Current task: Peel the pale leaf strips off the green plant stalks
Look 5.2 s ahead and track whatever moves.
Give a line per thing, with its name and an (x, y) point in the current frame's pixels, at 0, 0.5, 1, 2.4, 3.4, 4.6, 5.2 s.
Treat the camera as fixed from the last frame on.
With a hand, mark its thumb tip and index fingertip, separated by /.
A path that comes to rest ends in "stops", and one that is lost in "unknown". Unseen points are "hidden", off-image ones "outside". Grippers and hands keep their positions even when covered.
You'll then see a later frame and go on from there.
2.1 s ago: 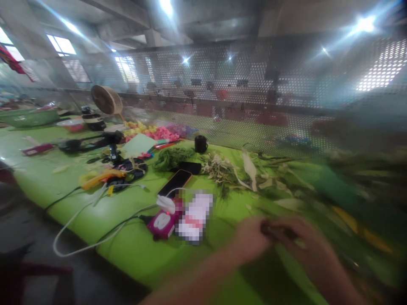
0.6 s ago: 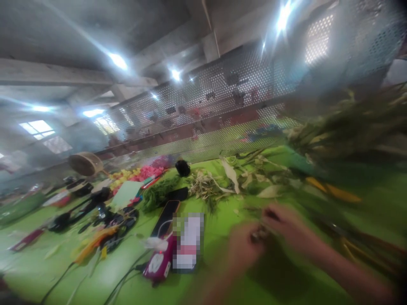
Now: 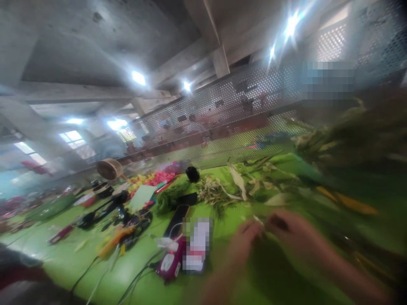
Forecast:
left hand: (262, 223)/(264, 233) (266, 223)/(269, 229) (257, 219)/(260, 221) (256, 218)/(256, 223) (260, 220)/(263, 225) (258, 219)/(258, 226) (266, 228)/(264, 229)
right hand: (267, 224)/(269, 230) (271, 216)/(270, 214) (266, 227)/(268, 235) (264, 242)/(263, 250) (267, 217)/(267, 224) (266, 230)/(258, 233) (266, 223)/(267, 223)

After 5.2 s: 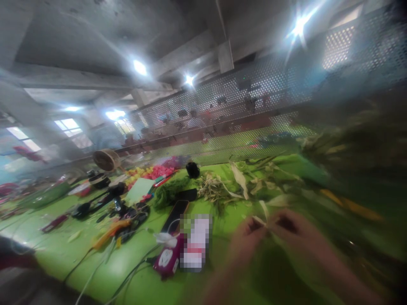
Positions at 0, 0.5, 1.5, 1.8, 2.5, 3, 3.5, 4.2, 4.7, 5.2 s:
short stalk with pale leaf strips: (265, 220) (266, 222) (265, 225) (263, 220) (266, 221) (268, 222) (269, 229) (276, 228) stops
left hand: (271, 228)/(268, 229) (271, 226)/(271, 230) (272, 230)/(270, 227) (264, 226)/(265, 225) (266, 224)/(262, 228) (273, 231)/(270, 234) (266, 228)/(266, 228) (280, 244)/(277, 237) (277, 249)/(277, 241) (283, 241)/(281, 236)
right hand: (270, 224)/(271, 224) (271, 222)/(272, 227) (269, 227)/(272, 231) (271, 224)/(270, 228) (270, 221)/(271, 223) (271, 224)/(277, 234) (275, 221)/(281, 230) (281, 215)/(284, 222) (279, 215)/(284, 224) (277, 216)/(283, 227)

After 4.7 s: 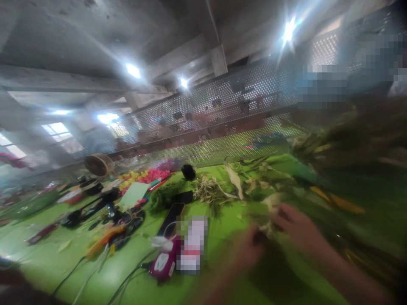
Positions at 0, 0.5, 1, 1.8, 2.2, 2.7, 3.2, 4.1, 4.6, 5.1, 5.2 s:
short stalk with pale leaf strips: (267, 228) (267, 227) (261, 220) (253, 216) (262, 219) (264, 219) (264, 220) (249, 224) (233, 214) hidden hidden
long green stalk with pale leaves: hidden hidden hidden hidden hidden hidden hidden (275, 197) (282, 189) (300, 193) (284, 201)
left hand: (270, 246)/(270, 238) (275, 237)/(274, 233) (269, 228)/(268, 230) (256, 220)/(258, 226) (260, 227)/(264, 230) (260, 223)/(264, 232) (259, 228)/(259, 233) (252, 224)/(256, 223) (239, 209)/(240, 201) (268, 199)/(268, 190) (281, 203)/(281, 197)
right hand: (271, 213)/(276, 221) (270, 213)/(275, 224) (266, 217)/(266, 225) (261, 226)/(261, 227) (267, 221)/(266, 225) (266, 219)/(268, 225) (269, 217)/(272, 224) (283, 203)/(276, 199) (289, 184)/(290, 184) (309, 180)/(306, 184) (296, 186)/(295, 186)

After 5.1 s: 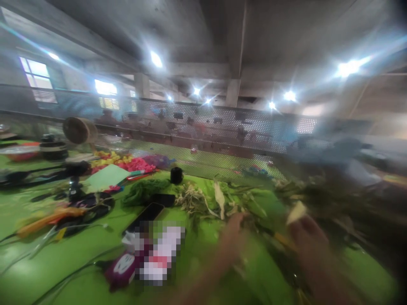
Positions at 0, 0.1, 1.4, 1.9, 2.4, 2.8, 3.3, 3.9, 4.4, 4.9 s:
long green stalk with pale leaves: (280, 229) (265, 232) (238, 221) (249, 235) (244, 233) (246, 236) (240, 229) (239, 229) (236, 233) (239, 234)
left hand: (252, 226)/(252, 218) (263, 234)/(262, 228) (234, 222)/(230, 227) (242, 241)/(244, 239) (235, 232)/(241, 230) (239, 237)/(244, 236) (237, 221)/(232, 217) (238, 223)/(239, 224) (241, 228)/(240, 227) (245, 228)/(243, 234)
right hand: (289, 219)/(286, 222) (278, 222)/(277, 222) (268, 229)/(269, 215) (259, 231)/(258, 238) (257, 231)/(256, 232) (253, 234)/(253, 239) (264, 223)/(261, 224) (244, 233)/(243, 228) (245, 241)/(241, 234) (245, 238)/(245, 239)

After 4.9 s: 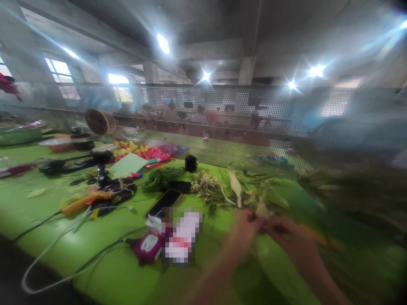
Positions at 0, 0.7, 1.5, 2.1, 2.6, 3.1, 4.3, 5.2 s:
left hand: (267, 218)/(264, 224) (271, 219)/(264, 220) (280, 227)/(275, 225) (275, 224)/(268, 223) (280, 224)/(271, 227) (267, 223)/(264, 224) stops
right hand: (268, 228)/(267, 228) (270, 229)/(266, 226) (273, 225)/(271, 223) stops

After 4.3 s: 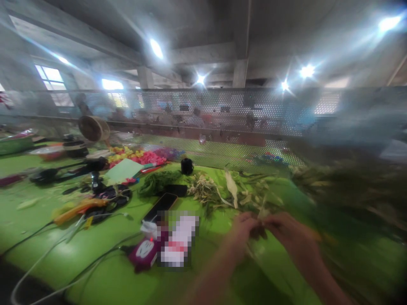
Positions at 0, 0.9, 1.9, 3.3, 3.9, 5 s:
left hand: (261, 224)/(259, 227) (260, 224)/(257, 225) (261, 216)/(261, 224) (261, 221)/(264, 226) (262, 219)/(254, 219) (266, 223)/(260, 221)

